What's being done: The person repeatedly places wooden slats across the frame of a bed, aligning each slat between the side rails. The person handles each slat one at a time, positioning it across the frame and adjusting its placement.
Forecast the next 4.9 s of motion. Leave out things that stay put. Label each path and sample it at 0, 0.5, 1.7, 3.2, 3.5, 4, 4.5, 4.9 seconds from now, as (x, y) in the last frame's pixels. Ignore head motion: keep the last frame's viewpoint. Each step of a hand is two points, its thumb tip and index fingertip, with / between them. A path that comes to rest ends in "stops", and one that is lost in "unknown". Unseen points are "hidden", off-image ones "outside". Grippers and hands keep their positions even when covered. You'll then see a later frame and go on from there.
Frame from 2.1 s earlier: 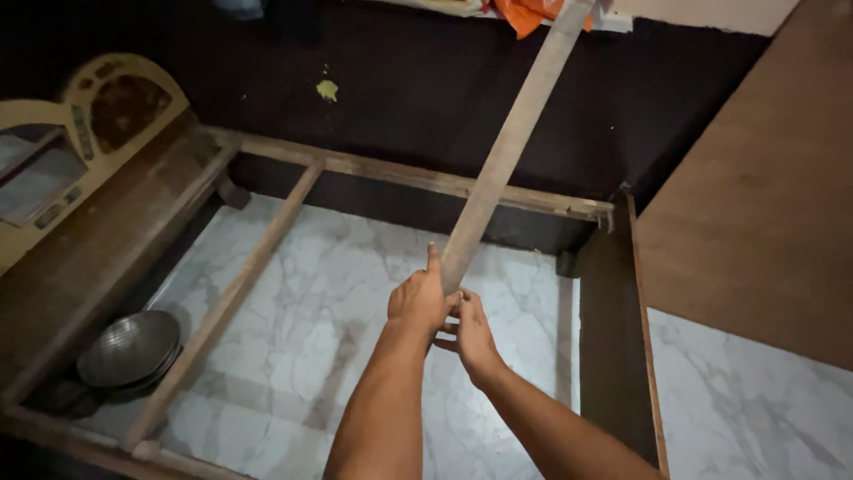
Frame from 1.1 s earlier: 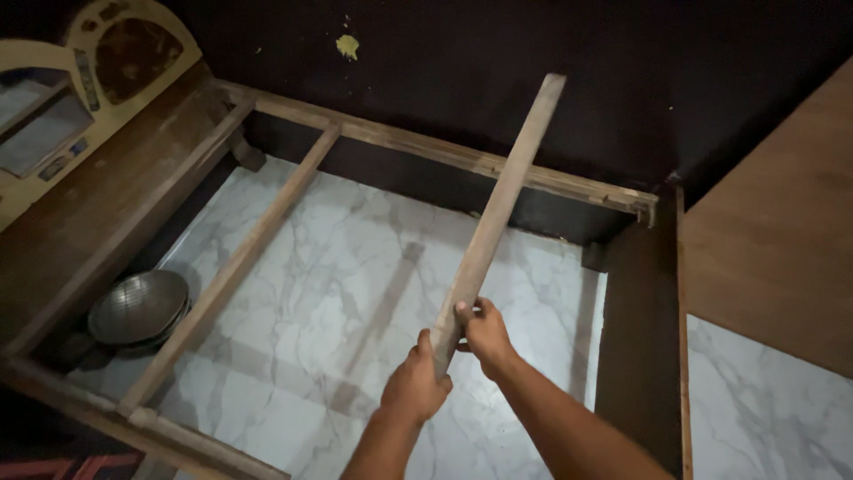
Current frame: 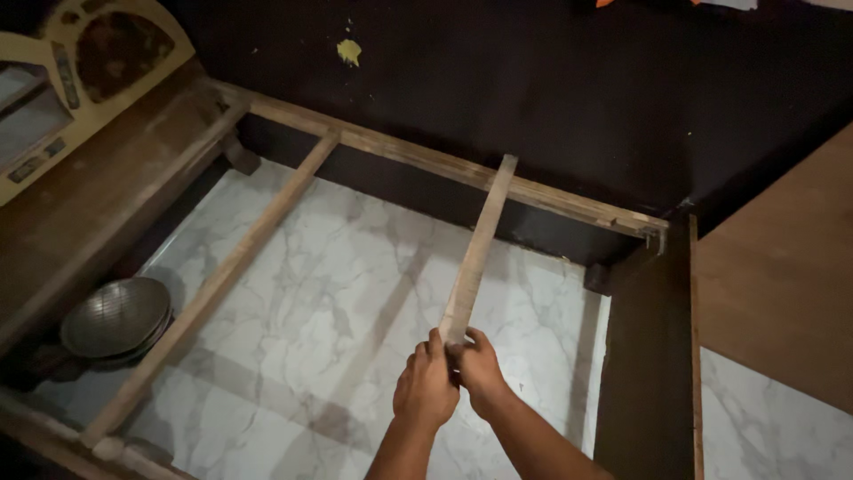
light wooden slat: (469, 280) (466, 279) (468, 267) (448, 289) (436, 310) (421, 328) (427, 331) (424, 347)
left hand: (451, 379)/(432, 331) (459, 368)/(437, 323) (459, 351)/(441, 307) (432, 362)/(416, 337) (417, 387)/(405, 352) (409, 408)/(400, 369) (415, 396)/(409, 371) (405, 421)/(394, 404)
right hand: (453, 344)/(459, 331) (459, 346)/(461, 329) (458, 332)/(463, 317) (438, 360)/(417, 369) (429, 355)/(406, 375) (418, 347)/(408, 355) (416, 363)/(439, 342) (419, 378)/(437, 346)

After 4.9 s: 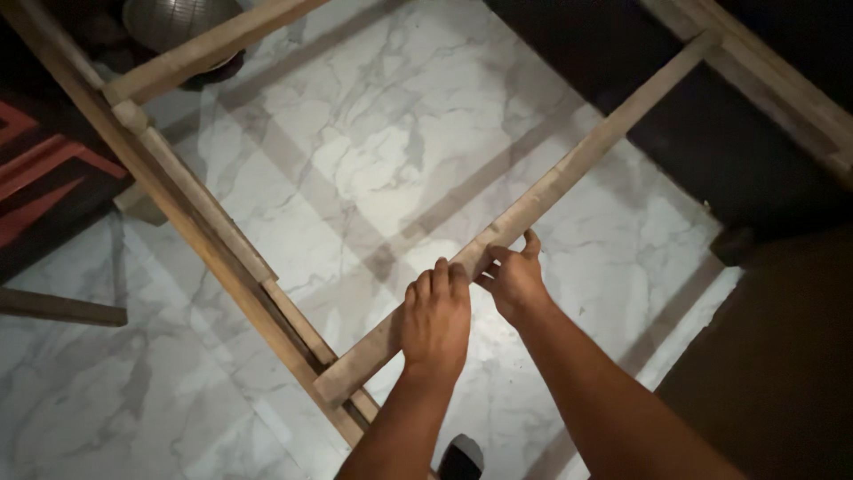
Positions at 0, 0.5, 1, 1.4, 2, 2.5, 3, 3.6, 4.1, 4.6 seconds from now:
light wooden slat: (520, 217) (522, 213) (524, 212) (522, 209) (513, 195) (516, 197) (525, 188) (524, 187) stops
left hand: (454, 289)/(452, 262) (460, 289)/(459, 266) (462, 295)/(459, 270) (459, 294)/(455, 269) (441, 281)/(440, 260) (443, 281)/(443, 259) (435, 314)/(438, 259) (434, 309)/(437, 260) (423, 283)/(420, 262) (427, 295)/(423, 245)
right hand: (490, 252)/(524, 230) (480, 263)/(523, 234) (478, 269)/(526, 240) (475, 268)/(521, 238) (456, 257)/(500, 226) (455, 262)/(483, 223) (459, 272)/(462, 233) (459, 271)/(449, 239) (471, 266)/(450, 238) (470, 274)/(445, 229)

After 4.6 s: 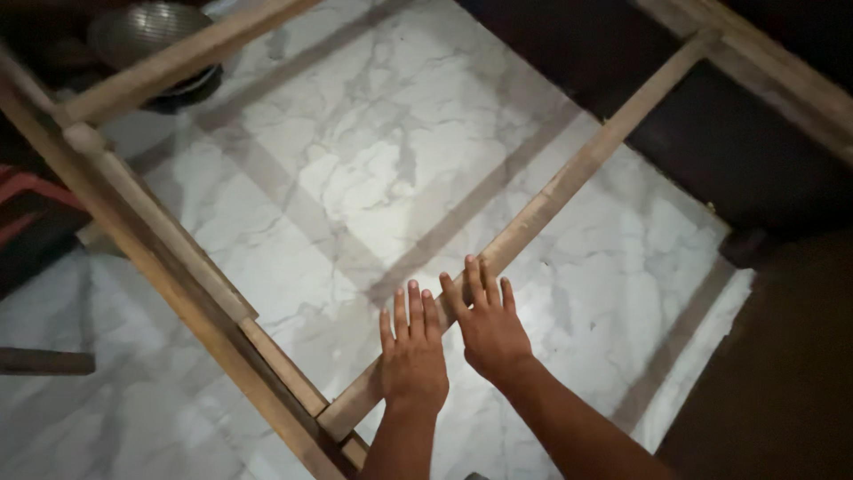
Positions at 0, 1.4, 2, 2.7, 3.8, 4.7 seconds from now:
light wooden slat: (525, 227) (515, 235) (525, 229) (524, 229) (519, 239) (656, 260)
left hand: (433, 349)/(425, 294) (437, 371)/(423, 292) (431, 368)/(410, 296) (420, 383)/(395, 318) (398, 368)/(387, 328) (455, 366)/(441, 300)
right hand: (479, 324)/(448, 275) (460, 344)/(431, 283) (479, 329)/(455, 263) (494, 312)/(462, 263) (425, 349)/(410, 313) (472, 350)/(477, 287)

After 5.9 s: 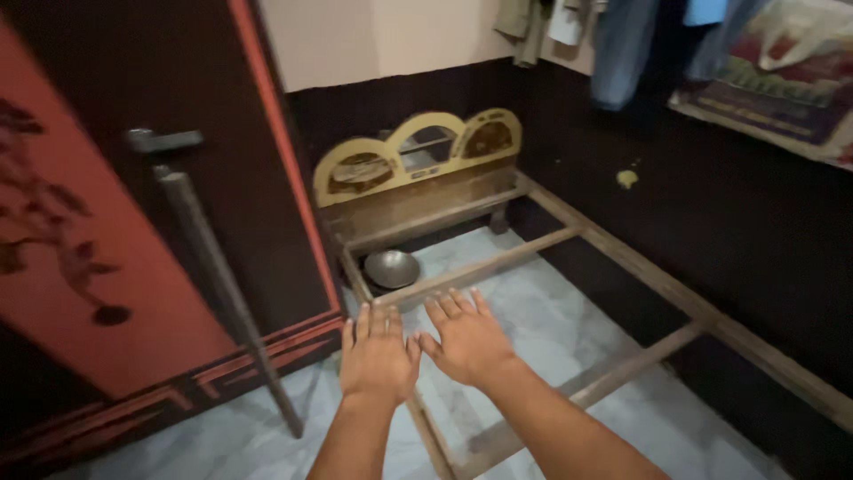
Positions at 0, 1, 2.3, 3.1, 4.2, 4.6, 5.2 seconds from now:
weathered wooden slat: (237, 313) (237, 313) (237, 313) (248, 291) (258, 315) (271, 329) (322, 355)
left hand: (413, 336)/(389, 305) (185, 316)/(169, 282) (168, 215)/(166, 185) (191, 216)/(191, 180) (203, 223)/(215, 206) (217, 242)/(232, 220) (287, 314)/(283, 285)
right hand: (421, 335)/(432, 299) (194, 313)/(213, 277) (171, 211)/(190, 190) (199, 209)/(195, 179) (209, 218)/(203, 200) (239, 244)/(236, 231) (303, 314)/(296, 305)

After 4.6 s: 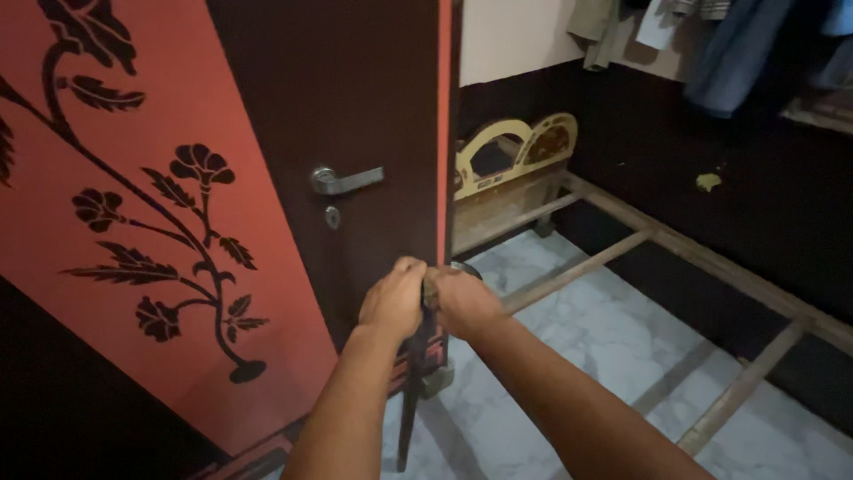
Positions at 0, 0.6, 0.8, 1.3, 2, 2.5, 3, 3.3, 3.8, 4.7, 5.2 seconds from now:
weathered wooden slat: (414, 373) (467, 393) (481, 389) (512, 422) (610, 428) (667, 419) (739, 461) outside outside outside outside
left hand: (410, 297)/(422, 272) (512, 376)/(500, 343) (521, 379)/(515, 347) (590, 363)/(574, 324) (668, 365)/(641, 311) (821, 444)/(783, 363) outside outside outside outside outside
right hand: (433, 298)/(427, 283) (537, 376)/(525, 366) (549, 388)/(535, 364) (539, 385)/(573, 346) (681, 361)/(710, 344) outside outside outside outside outside outside

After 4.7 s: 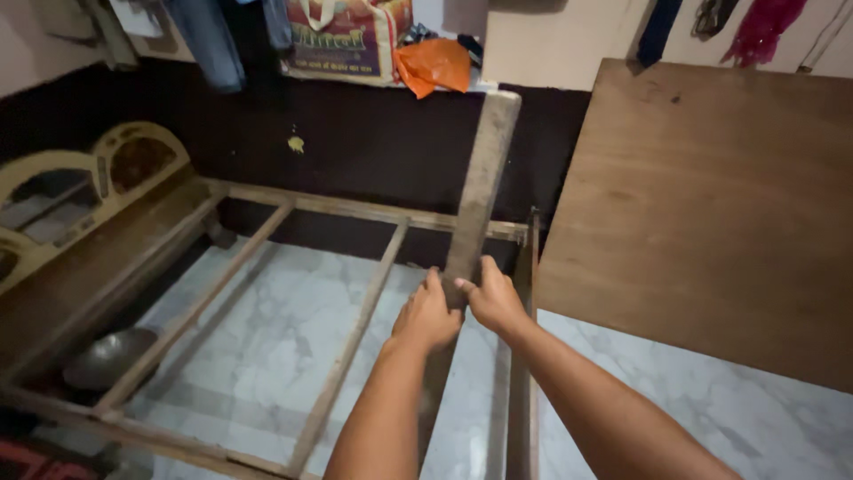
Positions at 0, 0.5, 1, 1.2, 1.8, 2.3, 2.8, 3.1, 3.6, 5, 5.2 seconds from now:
weathered wooden slat: (449, 320) (471, 305) (488, 248) (493, 240) (487, 232) (485, 216) (472, 240) (462, 255) (456, 277) (454, 292) (454, 307)
left hand: (459, 313)/(430, 269) (486, 324)/(448, 291) (509, 255)/(464, 216) (507, 248)/(467, 211) (487, 315)/(459, 268) (471, 292)/(449, 247) (460, 288)/(446, 263) (456, 293)/(444, 269) (448, 322)/(432, 306) (456, 316)/(443, 311) (456, 325)/(446, 322)
right hand: (459, 281)/(479, 264) (481, 280)/(487, 256) (477, 302)/(486, 282) (484, 284)/(490, 270) (487, 230)/(499, 232) (472, 231)/(488, 180) (491, 250)/(461, 224) (467, 268)/(449, 257) (470, 273)/(449, 261) (461, 313)/(441, 298) (461, 321)/(443, 308)

